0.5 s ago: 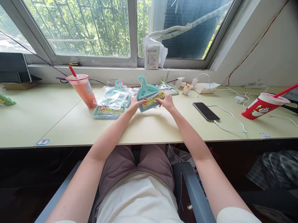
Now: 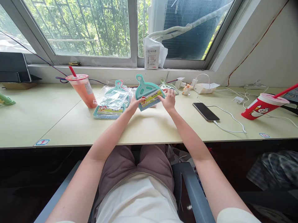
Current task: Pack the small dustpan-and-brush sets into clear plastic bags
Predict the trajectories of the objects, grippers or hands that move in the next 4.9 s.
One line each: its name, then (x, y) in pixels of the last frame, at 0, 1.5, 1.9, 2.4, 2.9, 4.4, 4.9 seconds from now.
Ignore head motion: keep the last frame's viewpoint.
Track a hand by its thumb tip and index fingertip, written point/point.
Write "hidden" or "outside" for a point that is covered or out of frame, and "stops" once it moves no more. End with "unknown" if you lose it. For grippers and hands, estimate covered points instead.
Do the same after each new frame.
teal dustpan: (149, 94) (153, 92) (154, 92) (150, 97) (148, 98) (154, 88) (152, 89)
teal hand brush: (149, 95) (153, 93) (154, 93) (151, 98) (149, 99) (154, 90) (153, 91)
colorful label card: (151, 99) (155, 96) (156, 96) (154, 100) (152, 100) (157, 93) (155, 95)
clear plastic bag: (114, 98) (114, 98) (115, 95) (125, 89) (126, 86) (131, 73) (137, 78)
left hand: (146, 98)/(143, 93) (140, 91)/(137, 86) (127, 94)/(130, 93) (131, 97)/(133, 95) (123, 92)/(127, 88) (131, 89)/(137, 86) (139, 90)/(139, 86)
right hand: (157, 95)/(162, 91) (155, 98)/(157, 97) (157, 97)/(159, 96) (155, 101)/(156, 98) (153, 101)/(154, 98) (156, 95)/(158, 94) (154, 97)/(155, 96)

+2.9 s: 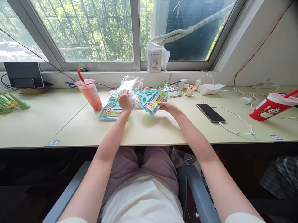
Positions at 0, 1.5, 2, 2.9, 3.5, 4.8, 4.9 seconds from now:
teal dustpan: (152, 100) (157, 91) (155, 92) (153, 92) (153, 92) (159, 93) (160, 93)
teal hand brush: (153, 101) (158, 92) (156, 93) (154, 94) (154, 94) (159, 96) (160, 95)
colorful label card: (156, 102) (161, 95) (158, 97) (157, 99) (158, 98) (163, 100) (163, 99)
clear plastic bag: (130, 89) (135, 77) (141, 81) (147, 84) (149, 86) (156, 89) (157, 89)
left hand: (128, 94)/(131, 91) (135, 92)/(141, 89) (143, 93)/(143, 88) (148, 94)/(148, 92) (153, 101)/(150, 96) (159, 107)/(158, 100) (157, 102)/(158, 100)
right hand: (156, 103)/(157, 100) (160, 97)/(161, 96) (158, 99)/(159, 98) (157, 100)/(160, 98) (158, 99)/(161, 97) (166, 92)/(168, 92) (167, 91)/(168, 91)

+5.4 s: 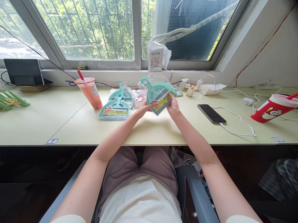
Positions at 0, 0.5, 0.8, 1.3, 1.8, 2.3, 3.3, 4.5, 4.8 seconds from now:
teal dustpan: (159, 95) (159, 94) (160, 95) (157, 94) (156, 93) (160, 91) (162, 91) (165, 87) (165, 86)
teal hand brush: (160, 97) (160, 96) (161, 97) (158, 96) (157, 95) (161, 93) (162, 92) (165, 88) (166, 87)
colorful label card: (162, 101) (162, 101) (164, 102) (161, 99) (160, 100) (163, 95) (163, 96) (167, 92) (167, 91)
clear plastic bag: (156, 90) (156, 91) (158, 92) (155, 91) (154, 90) (159, 89) (161, 89) (164, 87) (165, 86)
left hand: (158, 104)/(156, 100) (156, 103)/(155, 100) (158, 105)/(157, 100) (155, 102)/(153, 98) (154, 101)/(152, 97) (158, 102)/(164, 104) (156, 100)/(159, 96) (165, 110)/(167, 110) (162, 104)/(166, 105)
right hand: (168, 92)/(167, 94) (170, 91)/(168, 93) (171, 91)/(169, 94) (164, 93)/(165, 91) (158, 98)/(162, 92) (162, 95)/(167, 90) (162, 95)/(167, 91) (168, 91)/(171, 88) (169, 90)/(171, 88)

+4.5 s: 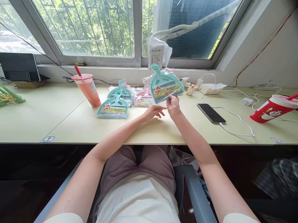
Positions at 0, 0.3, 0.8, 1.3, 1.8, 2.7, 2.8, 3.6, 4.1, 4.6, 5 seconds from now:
teal dustpan: (165, 85) (165, 84) (154, 91) (160, 84) (158, 87) (158, 87) (158, 88) (158, 89) (156, 90) (149, 90) (149, 91)
teal hand brush: (165, 87) (166, 86) (154, 93) (161, 86) (159, 89) (159, 89) (159, 90) (159, 91) (156, 91) (150, 91) (150, 92)
colorful label card: (167, 90) (167, 90) (155, 97) (163, 91) (160, 94) (161, 95) (161, 95) (161, 95) (158, 96) (152, 94) (152, 94)
clear plastic bag: (164, 85) (165, 84) (154, 91) (161, 86) (158, 88) (158, 89) (159, 89) (158, 90) (156, 91) (150, 91) (151, 92)
left hand: (165, 109)/(166, 109) (162, 103)/(166, 103) (140, 89)/(147, 88) (154, 94)/(157, 91) (152, 93)/(153, 91) (150, 91)/(154, 91) (150, 92)/(155, 92) (155, 99)/(154, 96) (153, 100)/(152, 97) (143, 96)/(143, 94) (143, 97)/(143, 94)
right hand: (168, 89)/(171, 87) (169, 88)/(171, 86) (155, 97)/(158, 94) (163, 92)/(166, 85) (161, 94)/(164, 88) (161, 94)/(163, 88) (161, 94)/(163, 89) (162, 96)/(165, 91) (164, 94)/(165, 93) (163, 93)/(161, 93) (164, 93)/(166, 84)

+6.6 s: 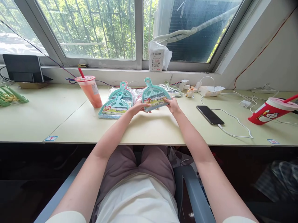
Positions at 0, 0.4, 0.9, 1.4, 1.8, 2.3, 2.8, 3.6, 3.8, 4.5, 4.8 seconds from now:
teal dustpan: (155, 96) (159, 92) (154, 93) (153, 95) (151, 96) (149, 98) (147, 98) stops
teal hand brush: (155, 97) (159, 94) (154, 95) (153, 97) (151, 98) (149, 99) (147, 99) stops
colorful label card: (156, 100) (159, 98) (154, 99) (153, 101) (151, 103) (150, 102) (147, 103) stops
clear plastic bag: (155, 96) (159, 92) (154, 94) (153, 95) (151, 97) (149, 98) (147, 98) stops
left hand: (152, 106)/(152, 101) (154, 106)/(152, 96) (147, 99)/(145, 96) unknown
right hand: (162, 98)/(164, 97) (166, 97)/(169, 96) (162, 98)/(163, 97) (160, 100)/(162, 100) (161, 102)/(161, 103) (158, 102)/(159, 103) (153, 104)/(151, 99) (138, 116)/(136, 110) (124, 119)/(125, 107) (126, 115)/(119, 116) (124, 114)/(119, 114)

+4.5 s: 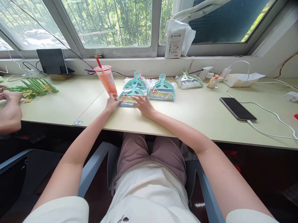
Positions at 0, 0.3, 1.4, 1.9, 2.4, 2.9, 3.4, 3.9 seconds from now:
bagged teal dustpan set: (132, 97) (132, 96) (134, 92) (136, 89) (136, 86) (134, 89) stops
left hand: (122, 101)/(117, 96) (122, 100)/(118, 96) (127, 101)/(131, 97) (125, 99)/(127, 93) (135, 88)/(136, 90) (138, 87)/(138, 93) (140, 89)/(139, 94) (140, 86)/(140, 93)
right hand: (139, 105)/(133, 105) (137, 104)/(133, 104) (141, 103)/(137, 102) (140, 104)/(140, 104) (141, 101)/(141, 98) (164, 87)/(159, 84) (178, 88)/(179, 83) (189, 94)/(185, 93)

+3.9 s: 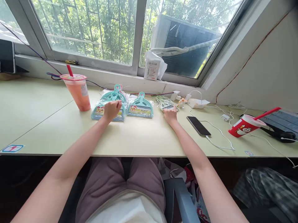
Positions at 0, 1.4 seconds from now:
bagged green dustpan set: (166, 104) (151, 100)
left hand: (120, 102)/(119, 109) (144, 105)/(146, 100)
right hand: (165, 113)/(162, 112) (159, 103)/(160, 103)

